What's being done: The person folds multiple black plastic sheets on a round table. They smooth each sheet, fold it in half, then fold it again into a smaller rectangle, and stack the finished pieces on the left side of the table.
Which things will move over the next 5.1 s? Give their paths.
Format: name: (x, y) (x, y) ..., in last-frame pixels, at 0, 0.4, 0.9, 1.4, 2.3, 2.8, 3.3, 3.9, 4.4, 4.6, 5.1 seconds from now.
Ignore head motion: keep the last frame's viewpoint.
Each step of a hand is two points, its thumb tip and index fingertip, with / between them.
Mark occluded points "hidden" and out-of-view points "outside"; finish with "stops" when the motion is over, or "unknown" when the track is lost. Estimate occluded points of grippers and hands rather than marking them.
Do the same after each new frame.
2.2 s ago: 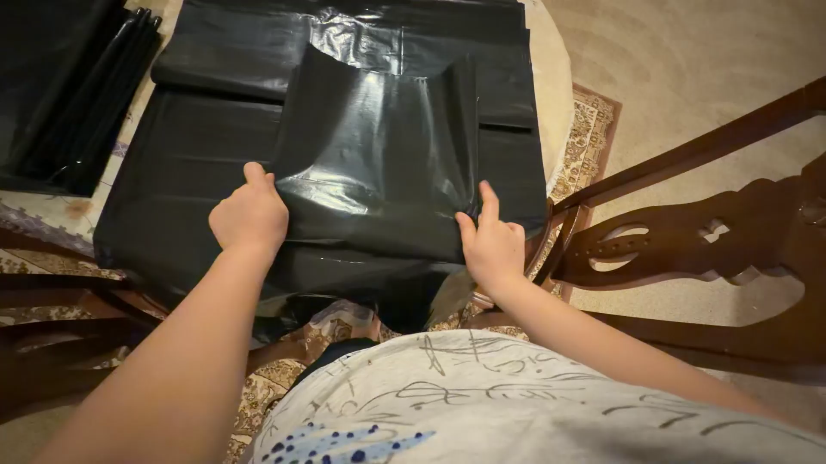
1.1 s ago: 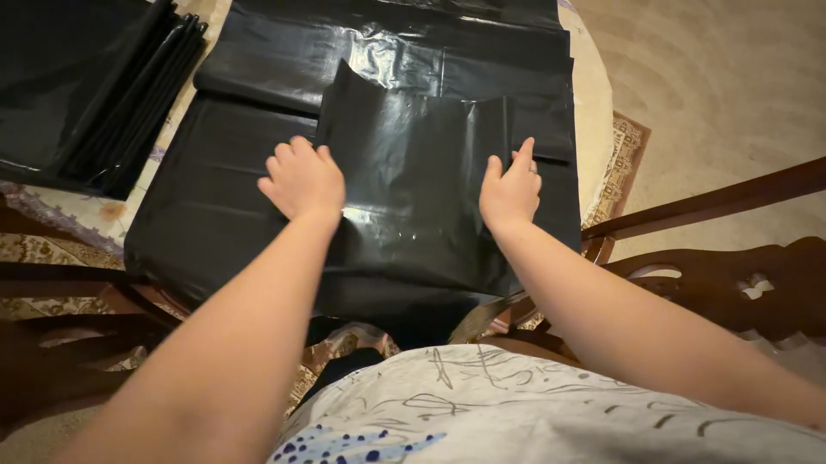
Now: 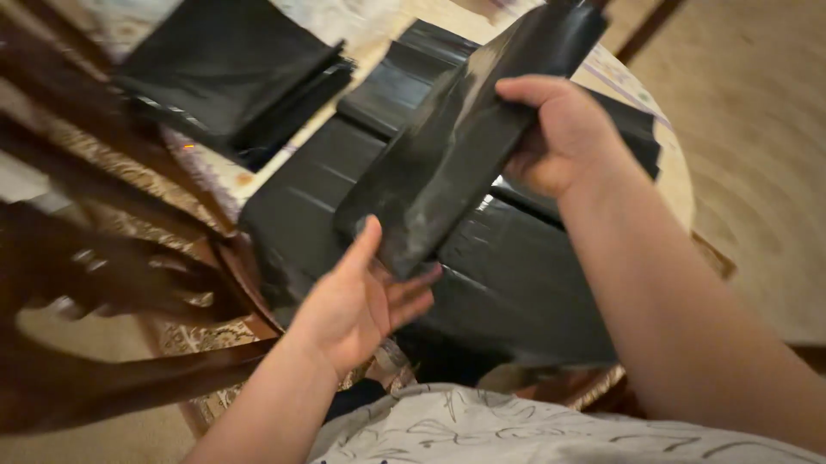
black plastic sheet: (458, 139) (92, 59) (79, 38) outside stops
black plastic sheet: (497, 264) (497, 264) (497, 264) (497, 264) (407, 196) (404, 213) (430, 200) (497, 154) (470, 140) (477, 147) (500, 123)
left hand: (369, 218)/(412, 230) (107, 131)/(36, 48) (180, 143)/(138, 139) (198, 145)/(182, 129) (391, 255)/(369, 274) (347, 211)/(364, 234) (350, 146)/(347, 159) (441, 0)/(451, 19) (419, 179)/(432, 170) (455, 214)/(473, 195) (490, 96)/(491, 105)
right hand: (506, 85)/(485, 87) outside (259, 69)/(294, 63) (273, 101)/(276, 95) (383, 270)/(386, 262) (437, 146)/(443, 149) (437, 330)/(457, 292) (450, 295)/(420, 274) (518, 252)/(527, 233) (527, 240)/(526, 235) (547, 219)/(547, 219)

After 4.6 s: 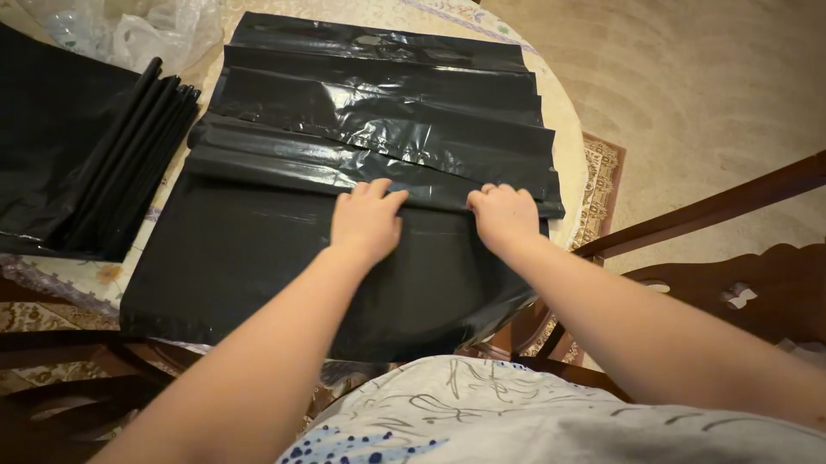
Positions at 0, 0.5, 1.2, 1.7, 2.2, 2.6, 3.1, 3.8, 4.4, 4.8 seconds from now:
black plastic sheet: (381, 152) (386, 124) (371, 219) (356, 206) (354, 208) (364, 193) (361, 187) (362, 241) (382, 238) (377, 232)
left hand: (395, 221)/(402, 194) (366, 91)/(371, 99) (371, 259)/(366, 240) (393, 276)/(387, 260) (383, 287)/(383, 270) (325, 264)/(309, 225) (274, 204)/(275, 201) (275, 345)/(282, 347) (375, 267)/(383, 236) (372, 214)/(370, 201)
right hand: (473, 209)/(470, 204) (483, 187)/(482, 185) (563, 229)/(569, 226) (506, 216)/(507, 197) (497, 105)/(513, 55) (446, 259)/(440, 228) (453, 182)/(451, 178) (484, 307)/(481, 297) (488, 315)/(475, 317) (498, 325)/(488, 328)

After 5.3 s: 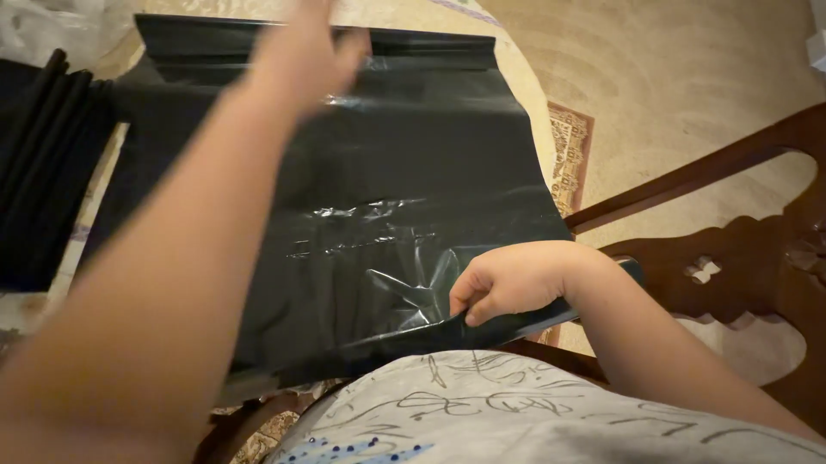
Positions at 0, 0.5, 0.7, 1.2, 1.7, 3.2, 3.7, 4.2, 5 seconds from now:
black plastic sheet: (348, 213) (340, 227) (351, 241) (353, 212) (335, 187) (362, 249) (366, 248) (335, 250) (337, 252)
left hand: (370, 34)/outside (278, 355)/(280, 348) (274, 415)/(285, 410) (254, 154)/(253, 129) (377, 261)/(346, 222) (359, 208)/(355, 197) (374, 186)/(368, 158) (424, 211)/(413, 175) (324, 368)/(351, 385)
right hand: (471, 325)/(462, 328) (474, 288)/(469, 291) (495, 336)/(480, 339) (443, 134)/(429, 122) (396, 166)/(393, 140) (575, 241)/(578, 252) (565, 256)/(561, 276) (431, 214)/(442, 175) (417, 218)/(433, 177)

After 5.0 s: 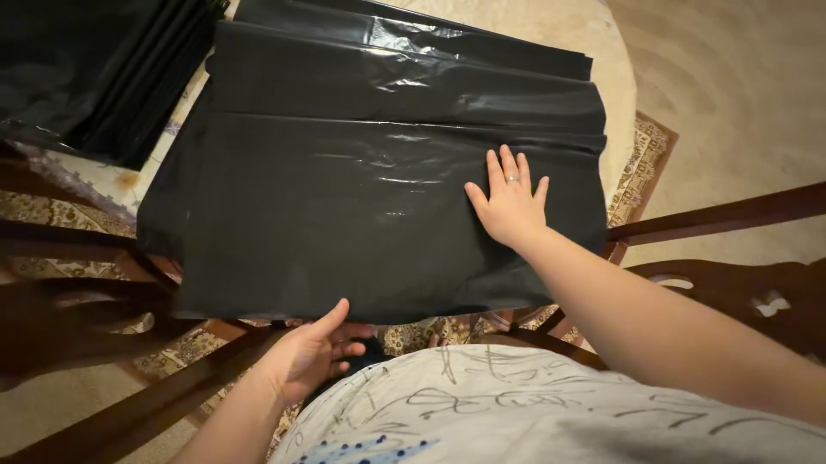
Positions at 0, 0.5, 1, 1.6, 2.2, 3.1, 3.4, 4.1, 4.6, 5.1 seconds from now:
black plastic sheet: (381, 200) (384, 174) (428, 34) (407, 142) (383, 187) (416, 130) (423, 122) (404, 159) (418, 168) (440, 188)
left hand: (343, 303)/(363, 327) (331, 190)/(356, 207) unknown
right hand: (466, 189)/(492, 153) (439, 292)/(442, 209) (603, 125)/(600, 102) (573, 251)/(545, 235) (534, 310)/(521, 307) (460, 251)/(469, 193) (477, 216)/(480, 208) (543, 171)/(547, 157) (561, 168)/(564, 163) (635, 200)/(642, 208)

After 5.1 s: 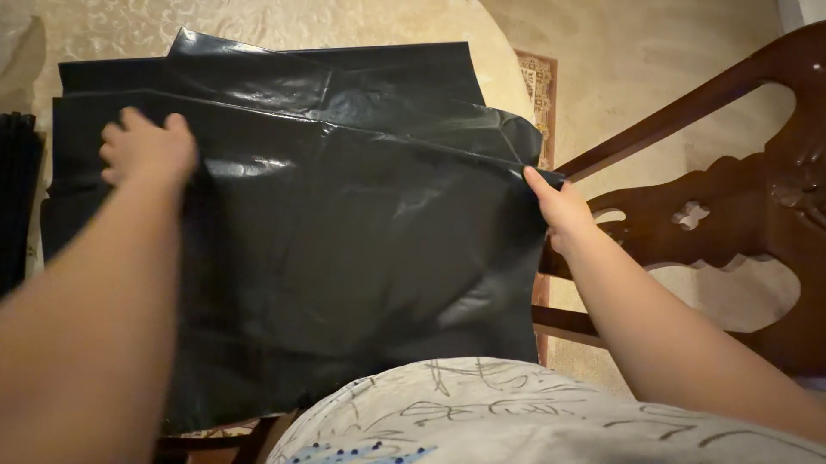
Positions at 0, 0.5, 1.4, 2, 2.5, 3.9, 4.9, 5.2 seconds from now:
black plastic sheet: (348, 232) (343, 232) (334, 246) outside (293, 167) (316, 153) (328, 127) (292, 132)
left hand: (180, 120)/(128, 113) (171, 136)/(146, 143) (298, 221)/(313, 176) (83, 115)/(65, 46) (223, 256)/(220, 210) (290, 190)/(266, 174) (185, 102)/(162, 102) (166, 144)/(160, 147)
right hand: (528, 171)/(539, 171) (569, 187)/(552, 196) (423, 179)/(408, 170) (402, 83)/(398, 49) (336, 296)/(337, 267) (369, 256)/(383, 184) (381, 267)/(351, 233) (394, 236)/(374, 195)

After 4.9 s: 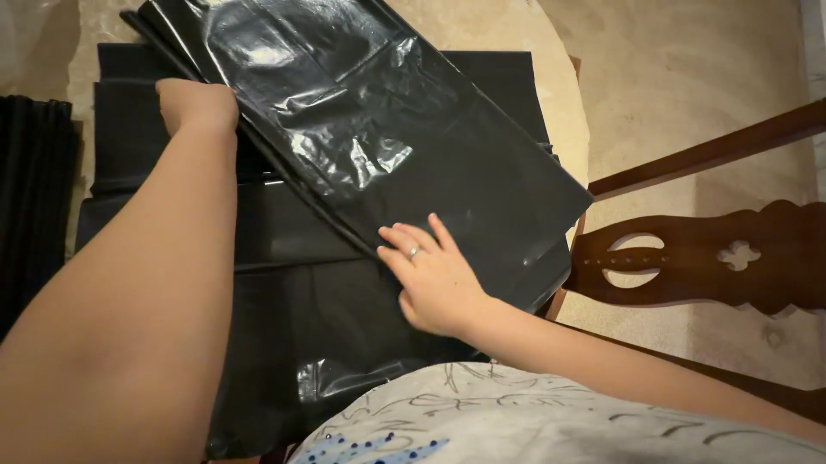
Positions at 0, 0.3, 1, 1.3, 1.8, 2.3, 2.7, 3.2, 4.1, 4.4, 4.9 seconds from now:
black plastic sheet: (368, 135) (334, 141) (349, 175) (412, 159) (425, 167) (423, 171) (422, 174) (406, 157) (382, 178) (377, 183) (356, 195)
left hand: (218, 92)/(194, 90) (200, 140)/(193, 142) (284, 213)/(245, 180) (465, 233)/(469, 184) (522, 235)/(521, 183) (283, 97)/(289, 94) (285, 101)/(282, 104) (277, 125)/(265, 136) (414, 226)/(401, 196) (262, 173)/(238, 173) (253, 242)/(236, 232)
right hand: (411, 290)/(385, 251) (427, 257)/(411, 214) (361, 290)/(347, 248) (372, 320)/(368, 301) (383, 324)/(387, 306) (394, 304)/(410, 297) (398, 306)/(404, 283) (431, 276)/(428, 257) (442, 238)/(458, 232) (451, 237)/(470, 217) (453, 214)/(466, 179)

